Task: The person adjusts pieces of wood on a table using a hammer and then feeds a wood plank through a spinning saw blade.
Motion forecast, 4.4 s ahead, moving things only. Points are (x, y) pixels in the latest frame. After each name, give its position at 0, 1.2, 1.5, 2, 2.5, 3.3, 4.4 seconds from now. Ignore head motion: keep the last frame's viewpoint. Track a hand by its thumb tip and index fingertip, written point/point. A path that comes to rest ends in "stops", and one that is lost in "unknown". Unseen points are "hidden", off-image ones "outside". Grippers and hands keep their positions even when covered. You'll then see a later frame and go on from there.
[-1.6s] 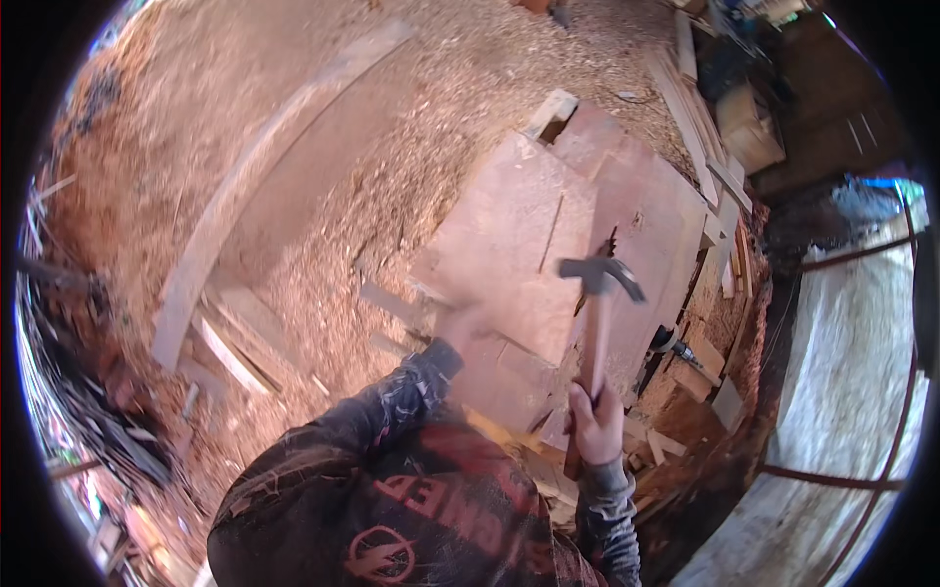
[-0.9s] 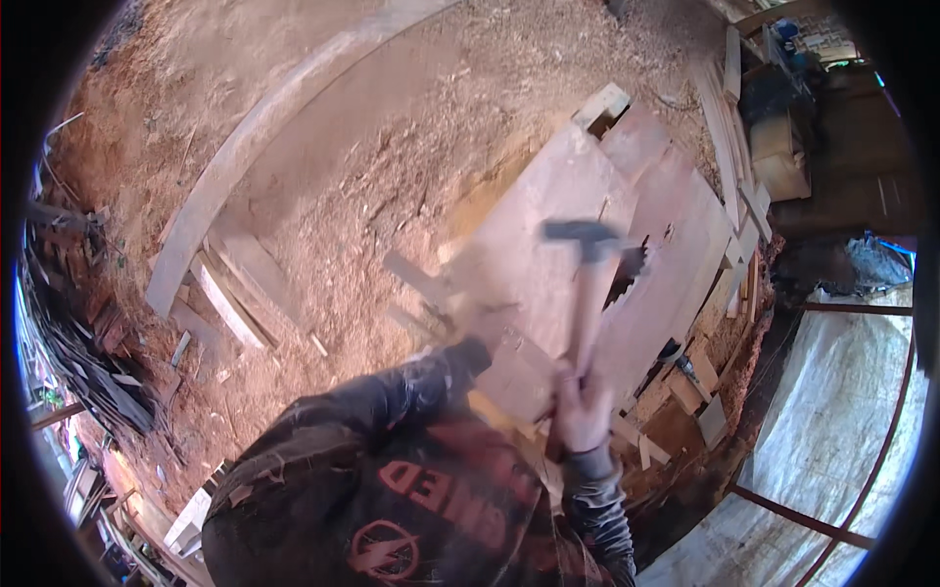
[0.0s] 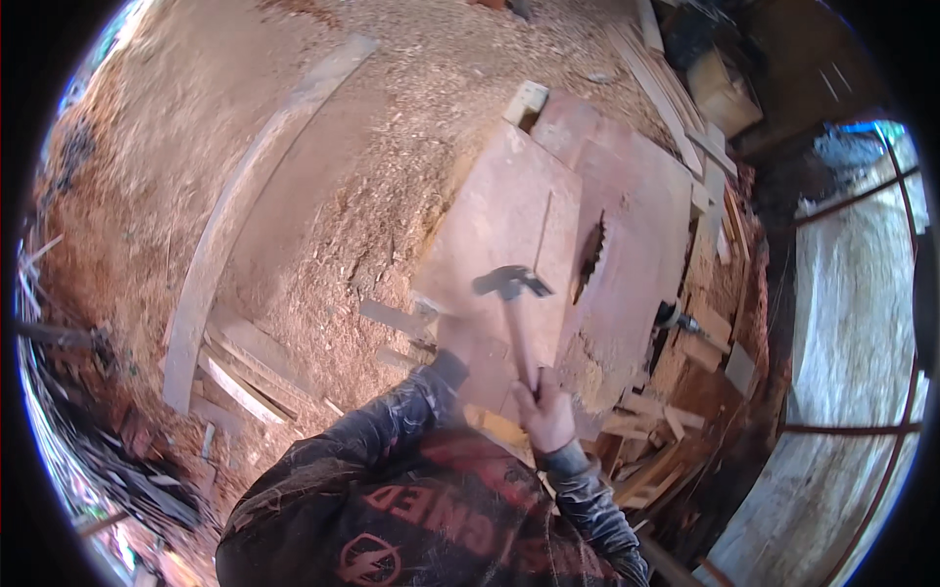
claw hammer: (519, 335) (583, 553) (582, 550) (586, 533) (589, 535) (587, 532) (528, 374)
plywood saw jig with attached planks: (502, 261) (617, 305) (599, 295) (601, 285) (602, 292) (595, 292) (584, 285)
left hand: (474, 312)/(472, 304) (618, 348)/(621, 338) (607, 345)/(608, 335) (618, 339)/(622, 325) (611, 339)/(612, 329) (602, 344)/(604, 334) (508, 341)/(506, 300)
right hand: (520, 385)/(529, 386) (568, 554)/(560, 555) (565, 554)/(556, 555) (568, 543)/(561, 544) (572, 544)/(565, 544) (568, 543)/(562, 543) (564, 385)/(577, 378)

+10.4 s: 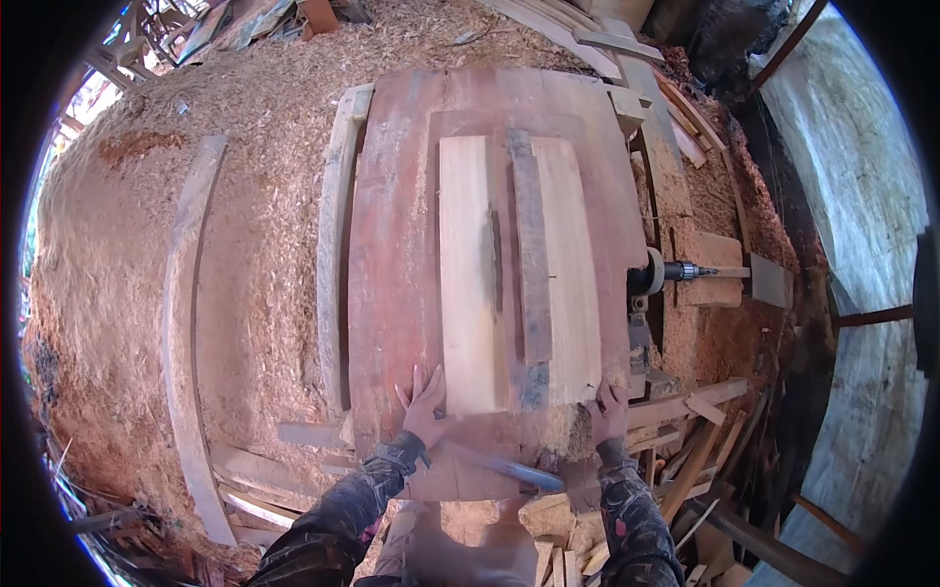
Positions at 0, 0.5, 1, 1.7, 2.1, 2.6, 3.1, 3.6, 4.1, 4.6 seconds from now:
left hand: (462, 421)/(447, 375) (458, 420)/(443, 373) (457, 418)/(444, 370) (492, 413)/(484, 366) (575, 290)/(573, 260) (579, 297)/(574, 269) (580, 298)/(576, 269) (583, 294)/(575, 264) (610, 374)/(606, 325) (550, 451)/(554, 399)
right hand: (589, 406)/(602, 380) (587, 404)/(601, 381) (589, 403)/(602, 377) (600, 404)/(608, 387) (653, 360)/(660, 350) (659, 287)/(654, 265) (657, 278)/(656, 263) (654, 280)/(655, 265) (657, 280)/(659, 254) (659, 282)/(660, 257)

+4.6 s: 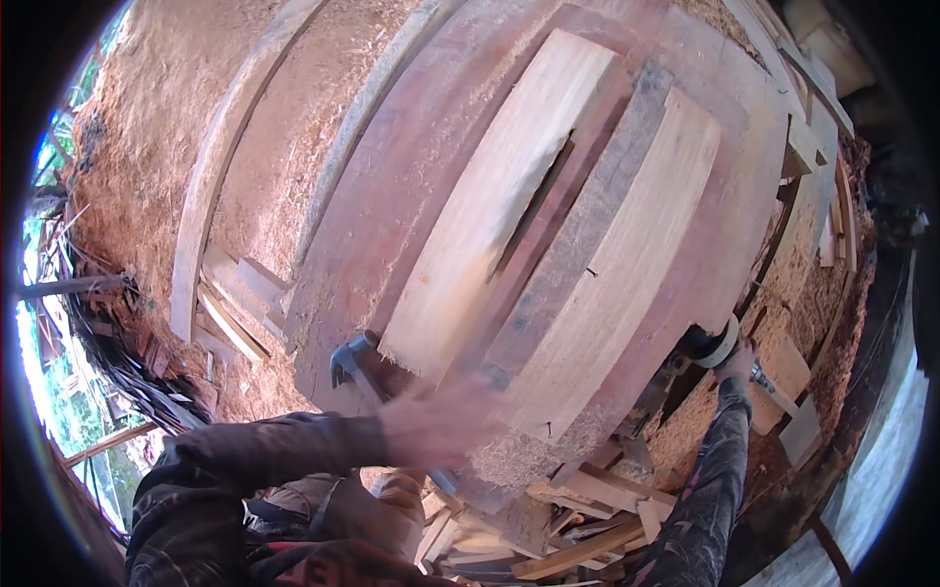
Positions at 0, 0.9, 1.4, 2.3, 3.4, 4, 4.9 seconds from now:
plywood saw jig with attached planks: (536, 257) (535, 270) (533, 272) hidden (523, 275) stops
left hand: (454, 461)/(495, 415) (412, 370)/(425, 301) (410, 376)/(421, 301) unknown
right hand: (712, 352)/(731, 327) (717, 347)/(736, 326) (715, 349)/(734, 326) (721, 345)/(739, 328) (707, 354)/(726, 333) (723, 363)/(746, 339) (546, 434)/(573, 431)

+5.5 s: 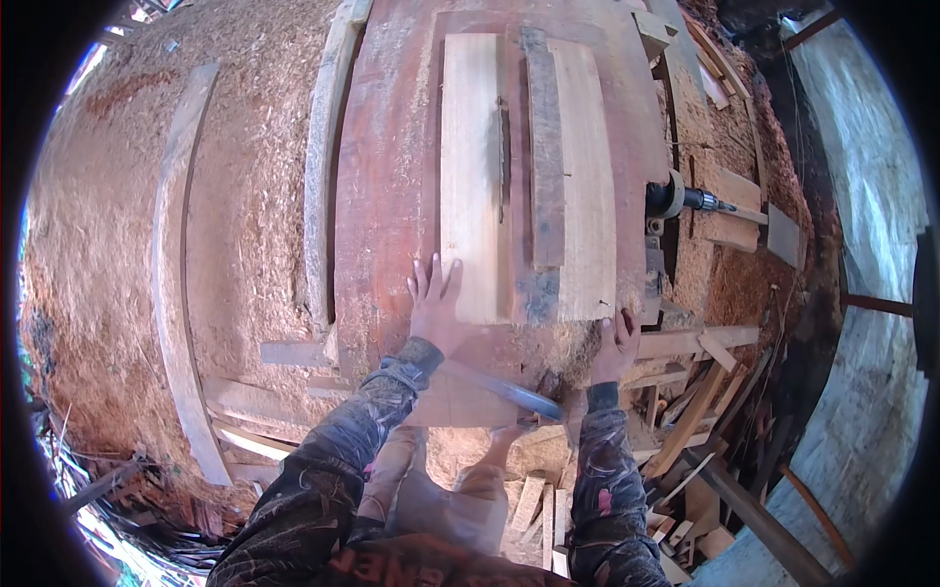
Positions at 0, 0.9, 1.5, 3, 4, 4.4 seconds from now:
claw hammer: (488, 383) (488, 383) (488, 383) (488, 383) (450, 364) (499, 363)
left hand: (484, 329)/(457, 261) (580, 203)/(589, 176) (572, 213)/(578, 191) (574, 212)/(579, 193) (584, 211)/(579, 199) (579, 210)/(574, 202)
right hand: (608, 319)/(619, 310) (672, 285)/(678, 272) (670, 207)/(670, 188) (670, 211)/(672, 189) (501, 410)/(500, 387) (536, 463)/(538, 442)

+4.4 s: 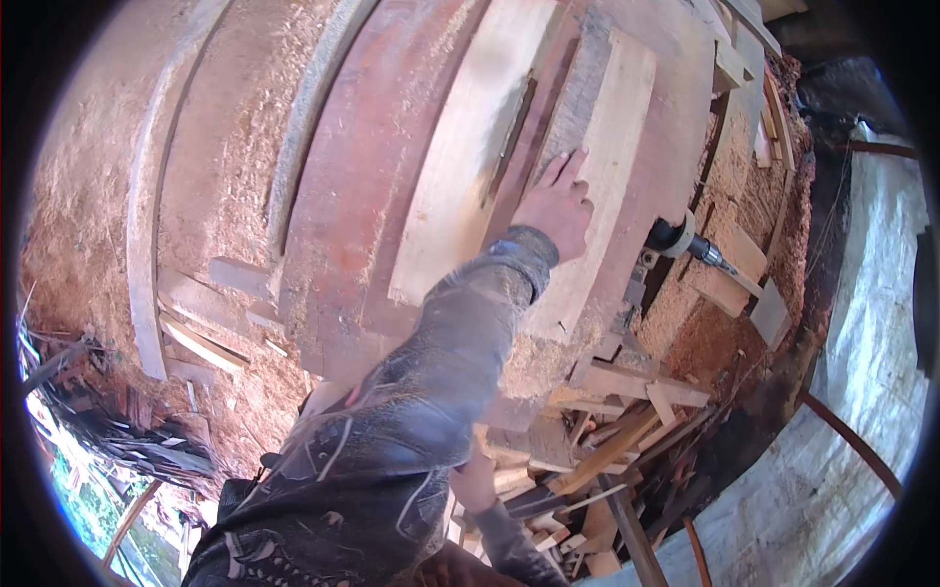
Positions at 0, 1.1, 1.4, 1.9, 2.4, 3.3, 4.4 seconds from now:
claw hammer: (438, 354) (597, 400) (598, 403) (521, 384) (513, 378) (513, 378) (685, 212)
saw spindle with pulley and drill chuck: (680, 236) (680, 236) (680, 236) (680, 236) (674, 243) (675, 233) (711, 216)
right hand: (445, 455)/(453, 434) (592, 407)/(574, 413) (582, 415)/(570, 420) (527, 402)/(528, 379) (666, 247)/(671, 232) (682, 263)/(693, 249) (699, 203)/(677, 205)

